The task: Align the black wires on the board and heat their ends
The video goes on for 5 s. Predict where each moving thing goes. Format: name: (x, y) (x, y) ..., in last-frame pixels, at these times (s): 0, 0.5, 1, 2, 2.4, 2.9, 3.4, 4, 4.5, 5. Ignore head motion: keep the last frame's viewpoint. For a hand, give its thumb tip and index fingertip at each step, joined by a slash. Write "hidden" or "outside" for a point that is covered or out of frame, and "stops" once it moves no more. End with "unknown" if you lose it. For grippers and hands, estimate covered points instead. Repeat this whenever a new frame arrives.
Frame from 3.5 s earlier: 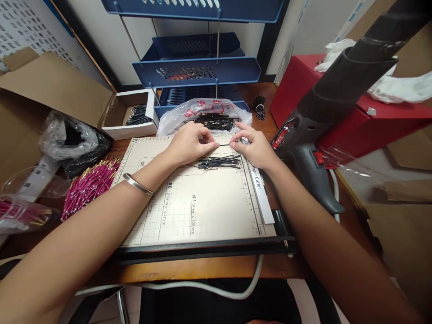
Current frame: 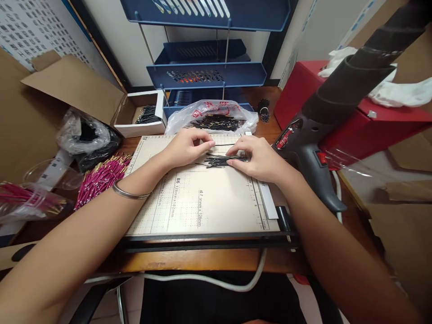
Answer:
bundle of black wires: (223, 161) (228, 157) (230, 154) (227, 171) (226, 165) (230, 159) stops
single black wire: hidden hidden (208, 161) (211, 160) (209, 160) (211, 159) (190, 166) (97, 166) outside (17, 200)
left hand: (214, 142)/(212, 148) (208, 152)/(202, 157) (200, 167)/(193, 168) (205, 163)/(200, 164) (206, 162)/(201, 163) (202, 158)/(202, 162) (182, 170)/(182, 174) (87, 173)/(91, 173) outside (14, 190)/(3, 188)
right hand: (228, 160)/(226, 159) (233, 159)/(231, 159) (239, 163)/(246, 164) (233, 168)/(222, 169) (229, 165)/(227, 165) (240, 159)/(234, 158) (237, 159)/(233, 157) (240, 158)/(237, 157) stops

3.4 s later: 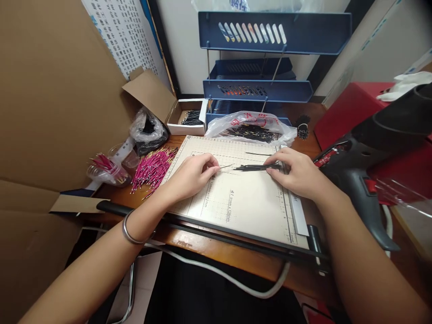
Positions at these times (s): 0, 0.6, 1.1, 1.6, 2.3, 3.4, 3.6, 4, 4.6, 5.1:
bundle of black wires: (260, 167) (261, 167) (260, 167) (260, 168) (269, 164) (267, 162) (270, 162) (267, 162) stops
single black wire: (225, 167) (162, 152) (93, 165) (105, 166) hidden hidden hidden hidden hidden hidden
left hand: (218, 168)/(217, 172) (158, 156)/(156, 156) (70, 161)/(76, 162) (108, 159)/(99, 156) (266, 174)/(266, 159) (265, 166)/(264, 164) (263, 159)/(264, 155) (261, 155)/(262, 153) (263, 153)/(256, 157) (266, 150)/(263, 153)
right hand: (269, 168)/(265, 166) (273, 169)/(269, 167) (273, 168)/(270, 167) (273, 169)/(270, 167) (270, 166)/(265, 164) (281, 162)/(277, 164) (282, 159)/(277, 160) (279, 157)/(275, 160) (283, 154)/(279, 156) (285, 153)/(281, 155)

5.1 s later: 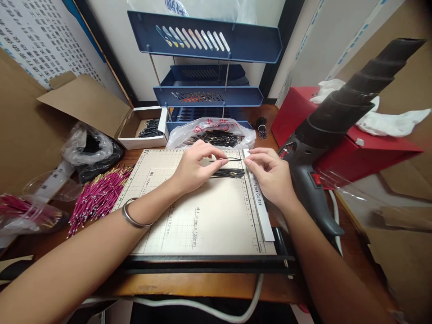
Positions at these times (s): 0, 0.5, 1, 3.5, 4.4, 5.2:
right hand: (246, 160)/(243, 161) (244, 163)/(241, 165) (244, 162)/(241, 165) (244, 167)/(241, 166) (240, 172)/(237, 173) (240, 173)/(237, 174)

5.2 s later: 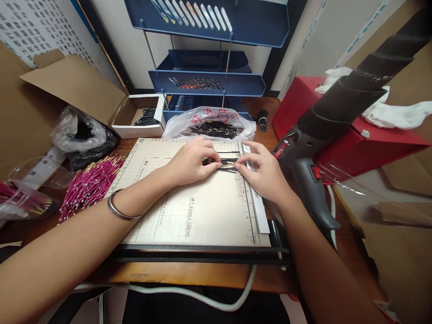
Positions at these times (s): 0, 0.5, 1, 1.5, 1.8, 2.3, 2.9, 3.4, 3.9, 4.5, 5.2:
single black wire: hidden hidden hidden hidden hidden (231, 162) (231, 161) (231, 159) (232, 156) (216, 124) hidden
left hand: (220, 163)/(219, 166) (219, 165)/(219, 167) (221, 163)/(222, 164) (228, 164)/(223, 165) (231, 164)/(222, 165) (227, 163)/(227, 163) (226, 160)/(225, 163) (227, 162)/(229, 160) (226, 155)/(228, 156) (215, 124)/(213, 126) (223, 159)/(221, 161)
right hand: (238, 165)/(235, 166) (237, 163)/(235, 165) (237, 163)/(234, 164) (237, 163)/(234, 166) (235, 165)/(234, 166) (237, 162)/(234, 163) (236, 163)/(233, 162) (238, 159)/(233, 162) (240, 156)/(234, 160) (246, 151)/(241, 151) (239, 163)/(236, 164)

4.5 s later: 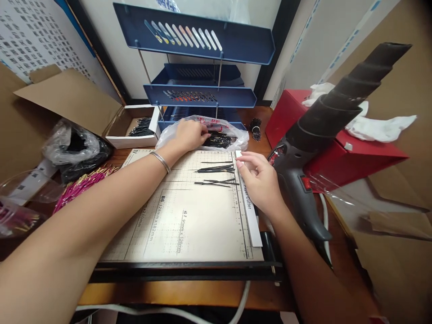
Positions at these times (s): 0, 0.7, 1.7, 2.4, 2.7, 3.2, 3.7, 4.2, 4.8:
left hand: (209, 134)/(208, 136) (217, 170)/(214, 172) (220, 170)/(218, 172) (220, 170)/(221, 171) (219, 172)/(220, 175) (222, 174)/(224, 177) (221, 172)/(226, 171) (219, 169)/(221, 170) (212, 170)/(210, 172)
right hand: (238, 162)/(234, 161) (232, 173)/(230, 174) (227, 173)/(224, 172) (226, 174)/(222, 172) (226, 174)/(221, 176) (228, 173)/(224, 176) (232, 171)/(228, 174) (235, 172)/(230, 175) (235, 171)/(231, 172)

